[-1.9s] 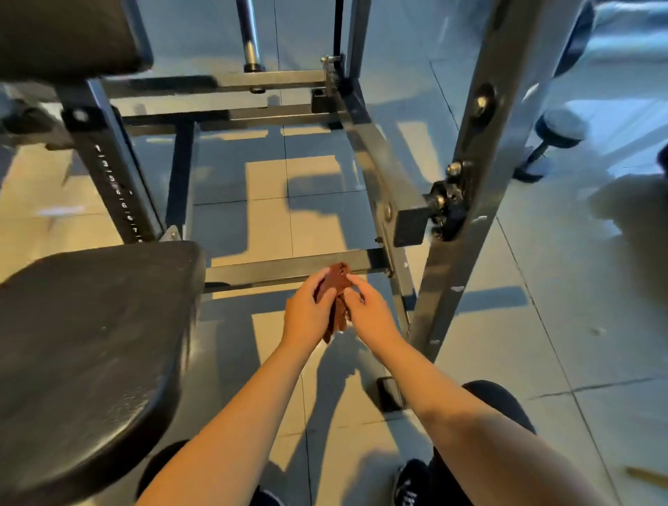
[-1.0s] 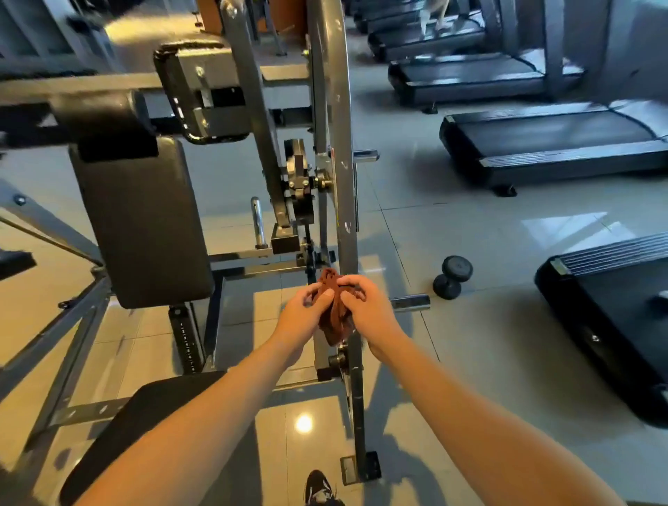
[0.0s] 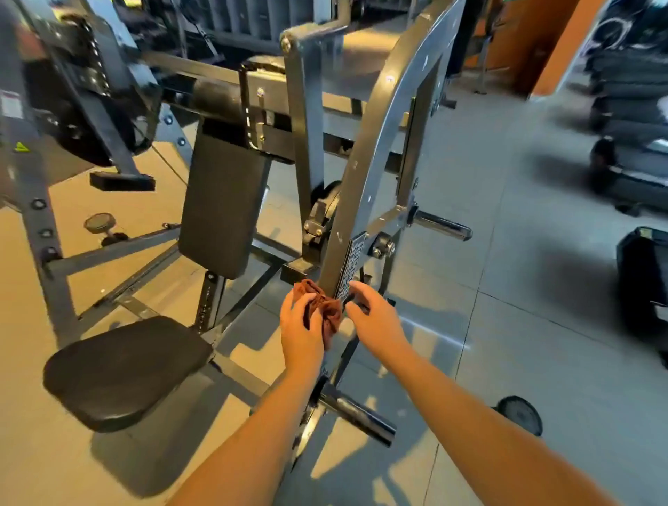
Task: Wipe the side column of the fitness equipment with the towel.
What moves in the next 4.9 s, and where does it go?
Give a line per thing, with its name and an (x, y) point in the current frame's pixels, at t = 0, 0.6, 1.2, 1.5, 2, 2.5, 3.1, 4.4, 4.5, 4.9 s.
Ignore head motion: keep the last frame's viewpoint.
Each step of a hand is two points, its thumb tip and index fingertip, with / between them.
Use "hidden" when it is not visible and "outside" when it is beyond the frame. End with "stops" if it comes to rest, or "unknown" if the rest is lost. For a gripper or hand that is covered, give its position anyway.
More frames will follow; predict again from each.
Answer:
reddish-brown towel: (322, 309) (326, 325) (330, 321) (343, 276) (341, 281) (352, 269) (335, 248) (336, 264) (336, 284) (337, 265)
left hand: (314, 311)/(317, 296) (313, 313)/(317, 299) (320, 322)/(322, 309) (337, 284)/(327, 263) (337, 288)/(327, 266) (338, 263)/(337, 238) (321, 263)/(327, 250) (320, 263)/(317, 244) (321, 267)/(320, 248) (323, 267)/(322, 248)
right hand: (349, 302)/(349, 280) (351, 293)/(346, 275) (357, 289)/(347, 273) (364, 269)/(352, 255) (359, 274)/(354, 253) (352, 273)/(345, 245) (336, 259)/(328, 242) (338, 255)/(335, 248) (338, 273)/(334, 266) (339, 264)/(335, 257)

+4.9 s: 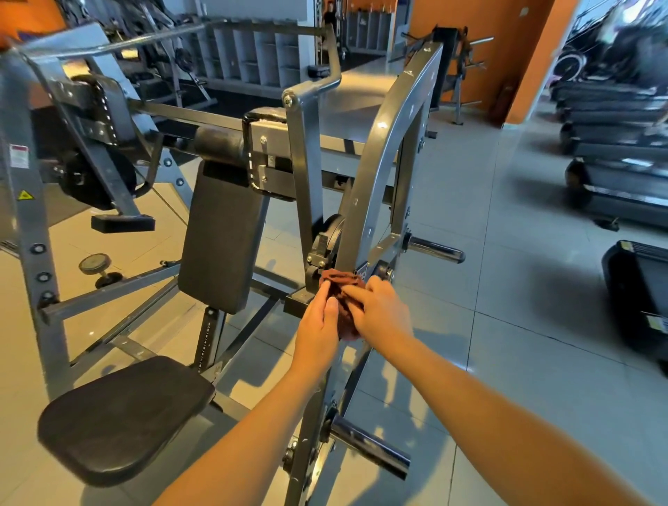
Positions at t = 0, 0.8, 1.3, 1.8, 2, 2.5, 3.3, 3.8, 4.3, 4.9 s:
reddish-brown towel: (343, 295) (343, 289) (366, 262) (376, 256) (377, 249) (370, 262) (370, 259) (370, 254) (362, 219) (356, 226)
left hand: (331, 298)/(328, 279) (337, 287)/(328, 267) (354, 257)/(346, 235) (363, 256)/(362, 237) (362, 257)/(351, 236) (357, 258)/(351, 237) (354, 258)/(351, 239) (350, 248)/(348, 231) (344, 228)/(353, 214) (335, 226)/(345, 212)
right hand: (345, 294)/(341, 287) (345, 279)/(338, 268) (375, 242)/(369, 233) (375, 246)/(383, 233) (378, 228)/(376, 216) (378, 239)/(375, 227) (381, 235)/(376, 225) (373, 229)/(372, 217) (367, 202)/(367, 186) (357, 222)/(357, 202)

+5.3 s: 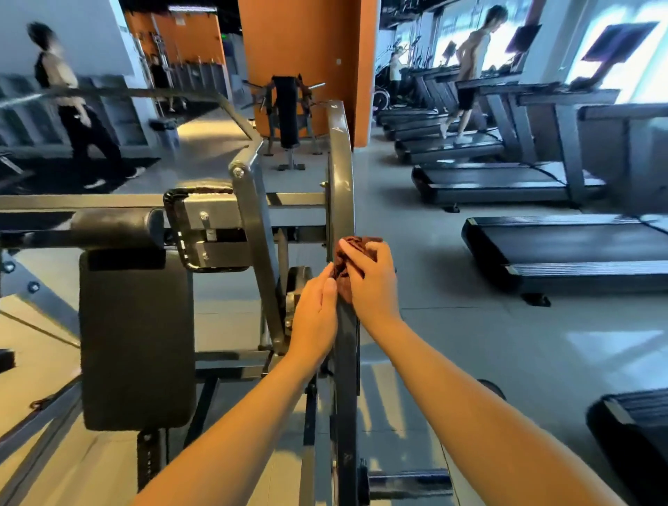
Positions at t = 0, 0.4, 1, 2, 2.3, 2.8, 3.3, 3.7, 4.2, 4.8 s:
reddish-brown towel: (349, 266) (345, 261) (349, 277) (370, 253) (363, 216) (357, 215) (356, 204) (363, 176) (375, 170) (367, 201)
left hand: (330, 277)/(337, 261) (329, 263)/(339, 251) (330, 260)/(333, 243) (343, 210)/(335, 196) (343, 208)/(341, 190) (341, 214)/(332, 203) (338, 210)/(336, 198) (337, 199)/(340, 186) (339, 188)/(331, 179) (344, 185)/(334, 170)
right hand: (350, 257)/(347, 244) (351, 244)/(349, 233) (348, 273)/(346, 264) (354, 207)/(345, 195) (358, 202)/(347, 190) (355, 209)/(340, 197) (350, 205)/(335, 200) (351, 190)/(334, 190) (358, 182)/(343, 181) (356, 172)/(340, 171)

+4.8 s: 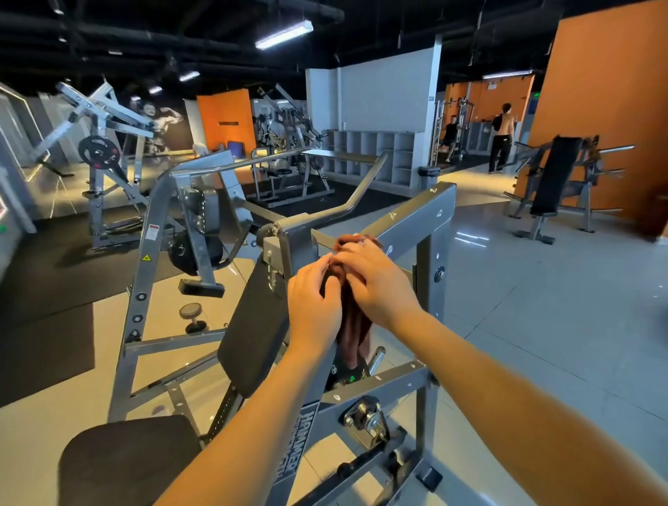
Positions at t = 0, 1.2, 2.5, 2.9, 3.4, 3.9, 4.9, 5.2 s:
reddish-brown towel: (353, 300) (432, 240) (393, 285) (394, 296) (389, 303) (391, 307) (414, 296) (390, 281)
left hand: (329, 273)/(333, 255) (373, 234)/(371, 226) (375, 256)/(370, 238) (376, 264)/(374, 245) (373, 268)/(368, 250) (378, 288)/(379, 268) (390, 289)/(388, 271) (384, 271)/(380, 252)
right hand: (348, 266)/(334, 258) (390, 216)/(375, 222) (396, 251)/(389, 243) (394, 255)/(392, 249) (384, 262)/(382, 259) (396, 263)/(394, 257) (426, 271)/(419, 256) (390, 259)/(386, 248)

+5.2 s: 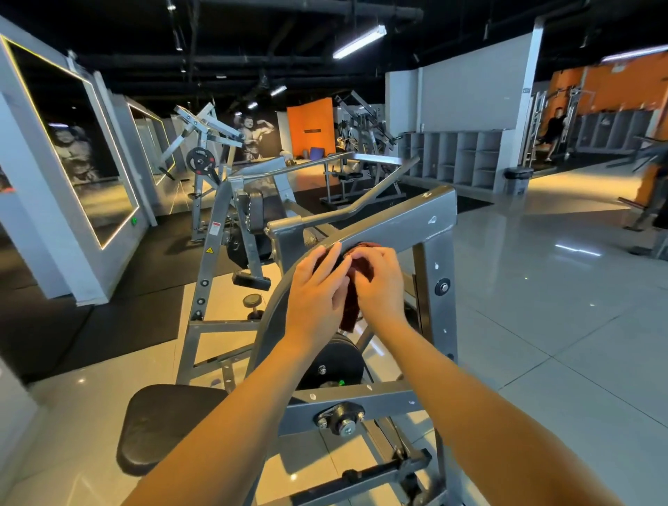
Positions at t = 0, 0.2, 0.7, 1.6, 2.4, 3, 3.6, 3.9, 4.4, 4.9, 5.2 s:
reddish-brown towel: (353, 287) (393, 274) (391, 249) (425, 259) (429, 258) (410, 260) (433, 256) (441, 206) (426, 225) (414, 230) (453, 195)
left hand: (343, 276)/(344, 257) (347, 270)/(350, 252) (380, 234)/(379, 222) (407, 232)/(407, 217) (410, 231)/(405, 215) (407, 234)/(404, 219) (404, 229)/(402, 216) (408, 203)/(407, 197) (405, 211)/(402, 202) (403, 218)/(398, 211) (400, 215)/(397, 209)
right hand: (355, 264)/(352, 253) (404, 249)/(401, 237) (391, 235)/(387, 226) (437, 231)/(433, 219) (453, 231)/(451, 216) (412, 245)/(407, 234) (447, 221)/(440, 209) (416, 198)/(405, 197) (420, 199)/(409, 198) (408, 221)/(403, 207) (424, 202)/(417, 195)

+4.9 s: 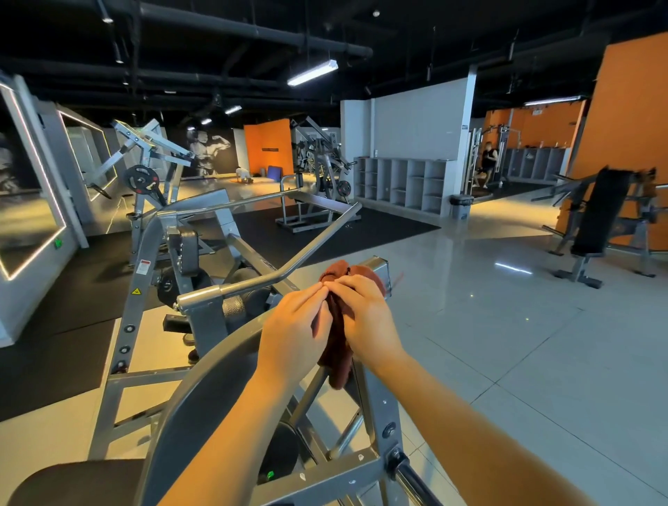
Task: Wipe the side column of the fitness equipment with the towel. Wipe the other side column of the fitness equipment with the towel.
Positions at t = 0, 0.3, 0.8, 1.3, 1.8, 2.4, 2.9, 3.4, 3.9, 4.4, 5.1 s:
reddish-brown towel: (341, 314) (382, 274) (381, 270) (388, 279) (365, 310) (373, 306) (371, 308) (318, 354) outside outside outside
left hand: (327, 305)/(324, 292) (326, 300)/(324, 289) (328, 299)/(329, 290) (320, 306)/(316, 298) (328, 294)/(331, 292) (339, 300)/(338, 285) (325, 329)/(329, 307) (300, 366)/(303, 344) (286, 483)/(291, 460) outside outside
right hand: (334, 305)/(329, 286) (353, 281)/(346, 271) (334, 280)/(332, 280) (360, 282)/(348, 267) (366, 266)/(355, 262) (379, 277)/(372, 263) (364, 301)/(364, 288) (313, 338)/(308, 326) (307, 464)/(287, 446) outside outside

